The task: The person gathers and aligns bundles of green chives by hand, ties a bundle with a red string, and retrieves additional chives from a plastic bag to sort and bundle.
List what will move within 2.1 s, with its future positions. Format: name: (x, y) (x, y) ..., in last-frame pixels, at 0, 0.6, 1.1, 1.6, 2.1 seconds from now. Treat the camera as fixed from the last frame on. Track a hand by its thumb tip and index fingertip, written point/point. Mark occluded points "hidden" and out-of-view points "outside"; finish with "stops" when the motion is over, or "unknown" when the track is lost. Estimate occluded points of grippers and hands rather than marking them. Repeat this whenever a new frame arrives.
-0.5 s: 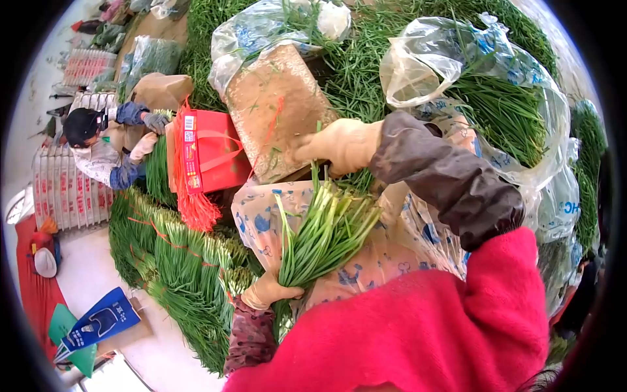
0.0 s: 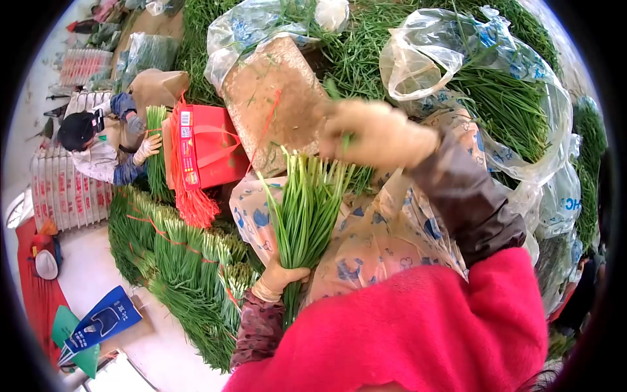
bundle of green chives: (304, 225) (293, 228) (281, 223) (284, 215) (318, 219)
small chive scraps: (345, 140) (403, 58) hidden hidden hidden
left hand: (309, 272)/(309, 255) (300, 284)/(310, 262) (295, 280)/(313, 263) (296, 278)/(314, 245) (320, 273)/(311, 223)
right hand: (330, 151)/(328, 134) (391, 90)/(389, 81) (336, 149)/(324, 141) (340, 207)/(308, 163) (343, 186)/(307, 141)

